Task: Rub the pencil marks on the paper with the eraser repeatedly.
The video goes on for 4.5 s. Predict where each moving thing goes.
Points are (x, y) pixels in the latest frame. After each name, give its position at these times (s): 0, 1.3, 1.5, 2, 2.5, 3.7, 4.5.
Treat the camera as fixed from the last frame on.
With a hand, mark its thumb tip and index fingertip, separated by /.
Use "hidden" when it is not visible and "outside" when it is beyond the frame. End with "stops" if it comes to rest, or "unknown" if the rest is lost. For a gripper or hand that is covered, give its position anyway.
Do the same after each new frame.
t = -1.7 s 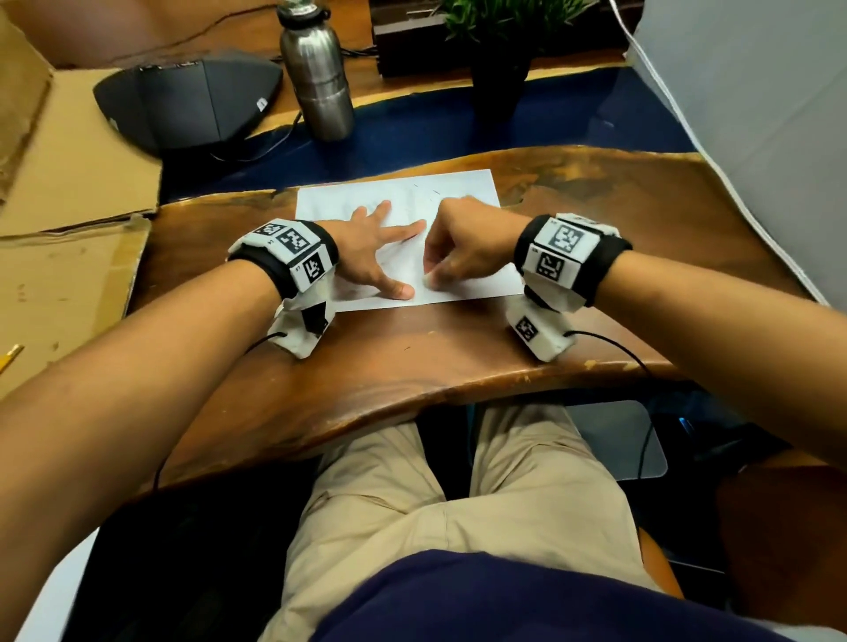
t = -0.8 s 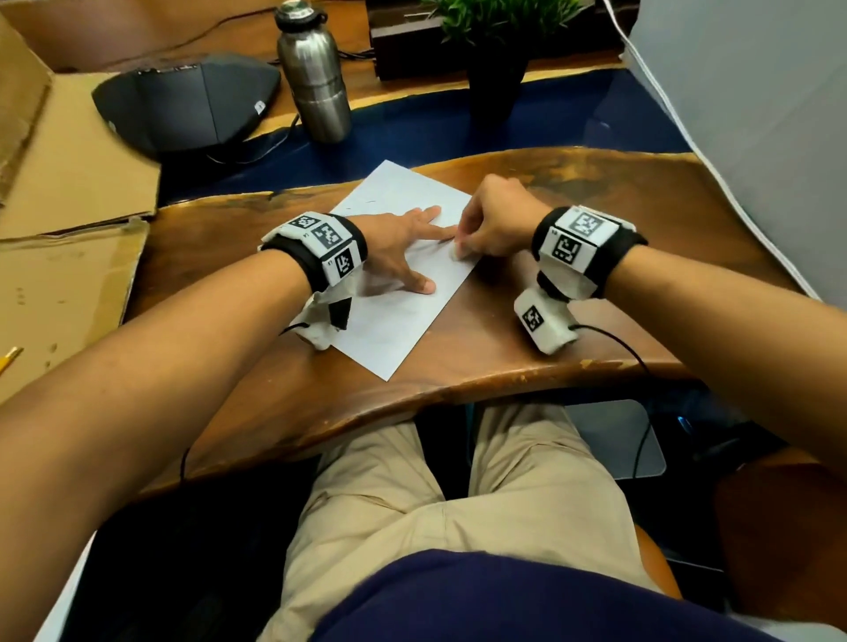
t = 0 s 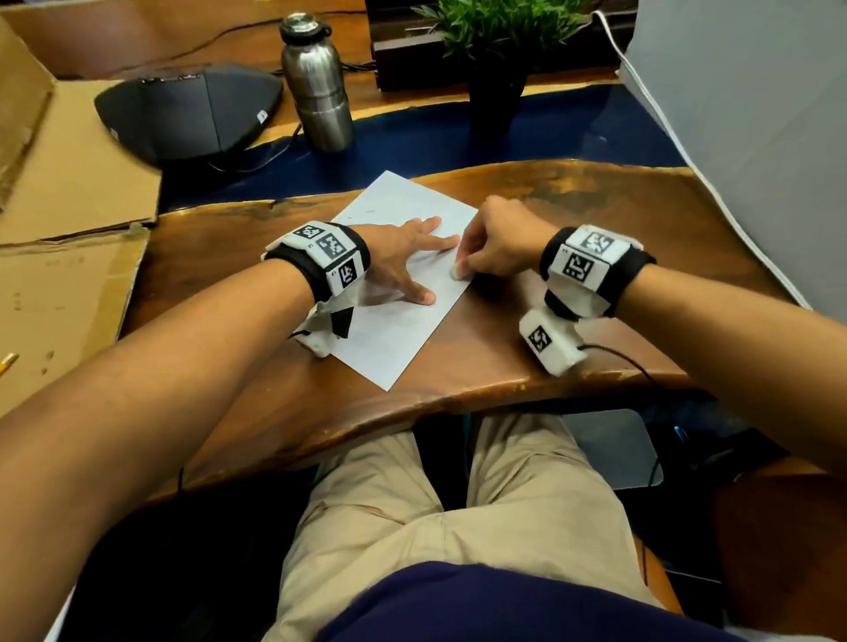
small white eraser: (455, 273) (449, 264) (464, 241) (448, 255) (433, 273) (438, 250) (432, 256)
left hand: (432, 300)/(454, 235) (435, 302)/(453, 231) (438, 302)/(455, 230) (436, 299)/(445, 219) (432, 300)/(441, 224) (434, 304)/(439, 219) (431, 312)/(444, 227)
right hand: (458, 271)/(464, 267) (453, 261)/(458, 262) (464, 242)/(471, 240) (447, 256)/(455, 254) (433, 275)/(440, 272) (436, 250)/(446, 248) (430, 258)/(440, 255)

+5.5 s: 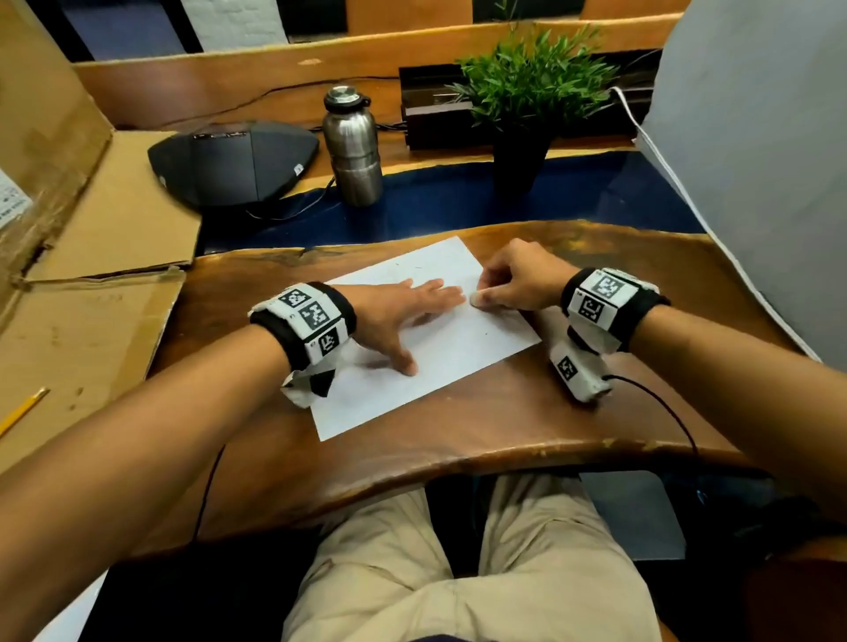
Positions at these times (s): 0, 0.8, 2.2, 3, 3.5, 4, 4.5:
white paper sheet with pencil marks: (414, 330) (410, 318) (418, 329) (419, 331) (420, 330) (433, 321) (426, 321)
small white eraser: (474, 300) (478, 303) (454, 347) (461, 355) (469, 338) (490, 330) (437, 341)
left hand: (424, 370)/(460, 289) (465, 373)/(413, 313) (433, 373)/(447, 289) (433, 371)/(440, 279) (433, 371)/(441, 280) (438, 360)/(437, 276) (444, 366)/(429, 274)
right hand: (474, 301)/(485, 300) (475, 302)/(487, 302) (454, 347)/(461, 344) (463, 358)/(465, 349) (468, 336)/(472, 328) (484, 328)/(490, 320) (438, 340)/(440, 335)

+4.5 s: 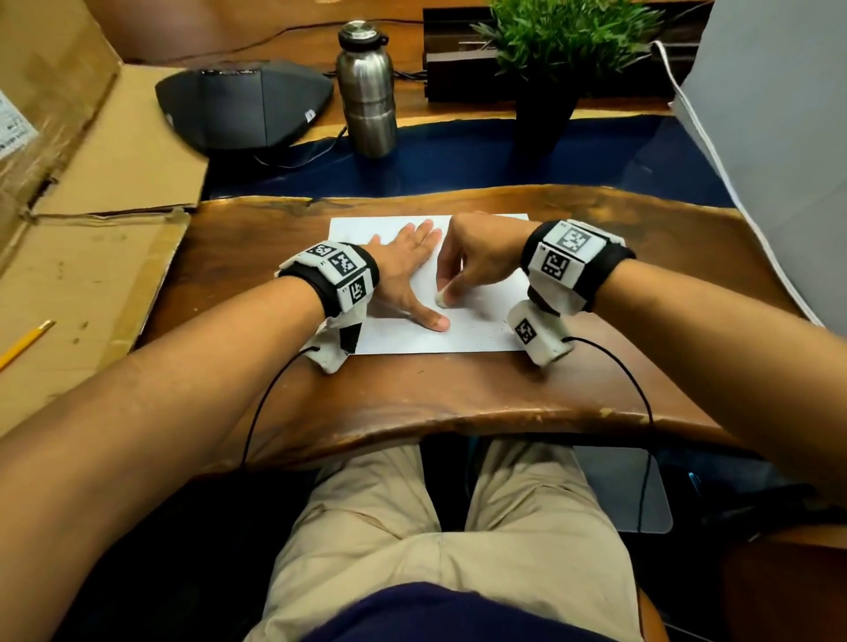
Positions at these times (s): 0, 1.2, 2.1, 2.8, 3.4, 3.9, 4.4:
small white eraser: (441, 300) (447, 276) (446, 257) (496, 261) (497, 258) (498, 259) (469, 256)
left hand: (446, 326)/(438, 233) (445, 327)/(438, 232) (446, 330)/(446, 238) (441, 333)/(447, 241) (519, 366)/(518, 290) (527, 340)/(519, 277) (436, 313)/(433, 230)
right hand: (441, 299)/(444, 295) (447, 280)/(451, 272) (444, 260)/(450, 252) (491, 260)/(501, 255) (494, 259)/(502, 252) (496, 261)/(503, 255) (474, 253)/(478, 248)

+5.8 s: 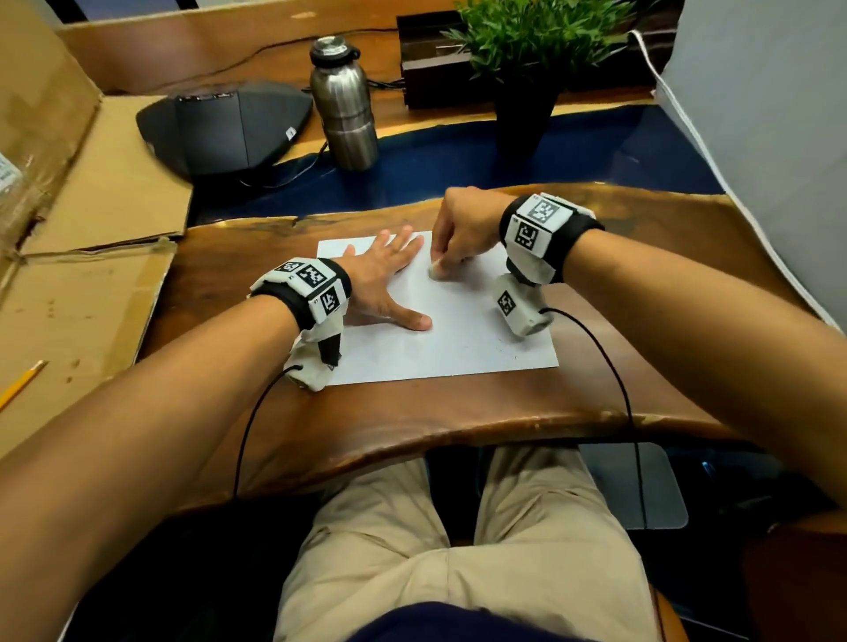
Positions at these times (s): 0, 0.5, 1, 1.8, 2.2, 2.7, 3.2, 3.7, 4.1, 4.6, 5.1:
white paper sheet with pencil marks: (429, 303) (431, 304) (432, 304) (481, 315) (507, 318) (486, 293) (490, 286) stops
small white eraser: (434, 273) (435, 266) (436, 259) (498, 277) (490, 274) (485, 279) (481, 304) (472, 340) (471, 336) (469, 307) (460, 323)
left hand: (427, 327)/(419, 240) (428, 326)/(426, 243) (427, 327)/(426, 242) (429, 348)/(422, 289) (481, 398)/(484, 346) (438, 329)/(449, 273) (456, 347)/(479, 266) (453, 351)/(478, 268) (452, 354)/(475, 270) stops
right hand: (434, 274)/(441, 265) (437, 269)/(438, 258) (436, 264)/(442, 255) (497, 281)/(506, 272) (487, 277)/(493, 271) (481, 281)/(488, 272) (479, 301)/(486, 297) (472, 336)/(479, 330) (468, 332)/(476, 326) (467, 310)/(476, 303) (460, 320)/(466, 311)

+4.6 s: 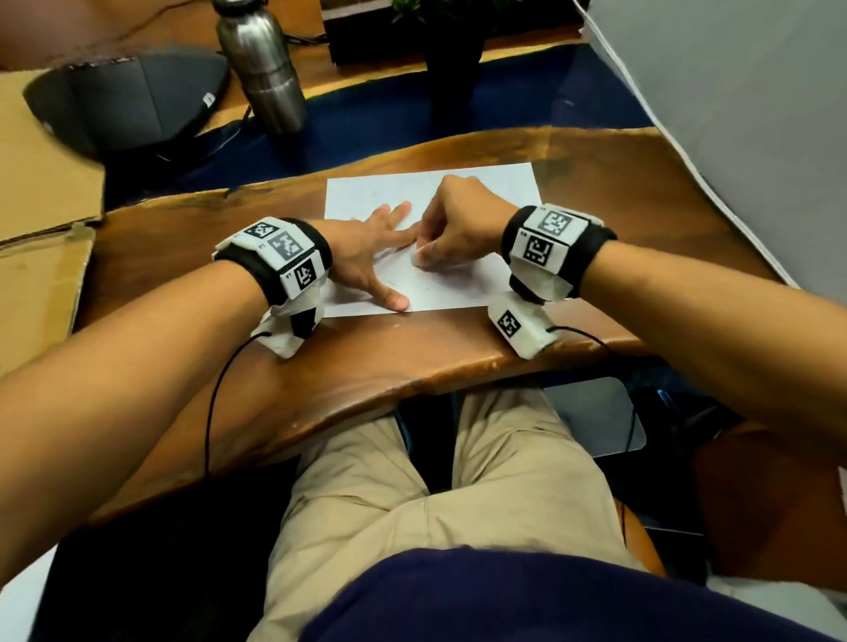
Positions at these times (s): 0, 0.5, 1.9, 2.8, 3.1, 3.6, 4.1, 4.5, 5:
small white eraser: (418, 261) (410, 277) (458, 236) (456, 237) (457, 236) (455, 238) (423, 294) (448, 259) (438, 252)
left hand: (407, 310)/(423, 224) (407, 311)/(426, 229) (396, 285)/(415, 236) (399, 277)/(408, 226) (444, 355)/(476, 300) (413, 300)/(425, 206) (407, 310)/(421, 215) (407, 308)/(421, 215) (430, 309)/(442, 223)
right hand: (416, 264)/(425, 257) (410, 275)/(415, 265) (454, 236)/(469, 235) (454, 235)/(466, 235) (452, 236)/(465, 234) (454, 236)/(465, 234) (421, 293)/(425, 284) (445, 263)/(453, 255) (432, 255)/(439, 246)

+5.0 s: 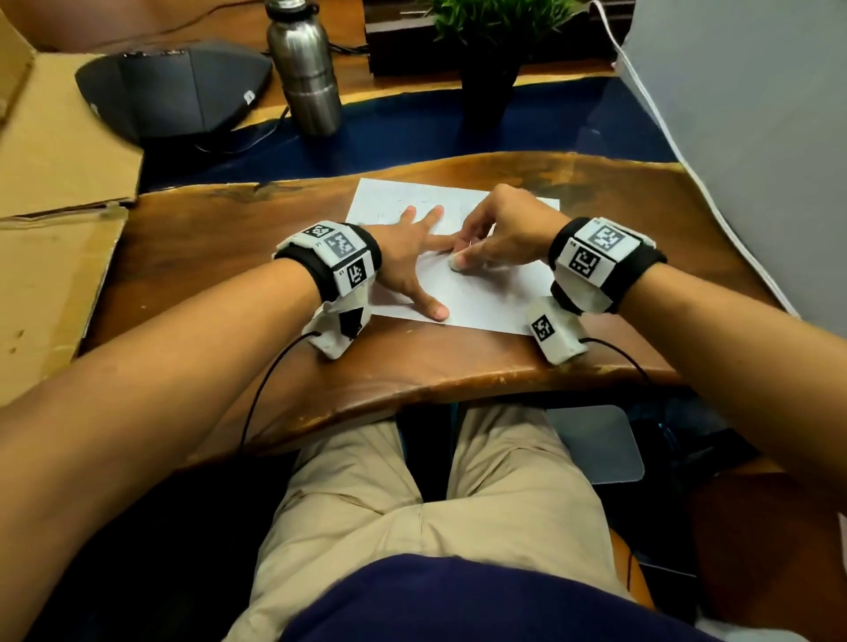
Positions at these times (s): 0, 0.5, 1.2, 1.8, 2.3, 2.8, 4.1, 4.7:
small white eraser: (457, 263) (458, 275) (464, 281) (456, 256) (470, 294) (460, 272) (496, 255) (477, 244)
left hand: (443, 318)/(463, 235) (445, 322)/(462, 224) (447, 323)/(463, 226) (447, 322)/(463, 227) (446, 322)/(464, 221) (444, 322)/(463, 222) (467, 357)/(495, 302) (460, 313)/(477, 228)
right hand: (451, 265)/(458, 258) (457, 275)/(464, 268) (463, 283)/(466, 275) (454, 260)/(460, 255) (467, 293)/(472, 285) (460, 274)/(464, 265) (490, 254)/(497, 252) (471, 243)/(482, 241)

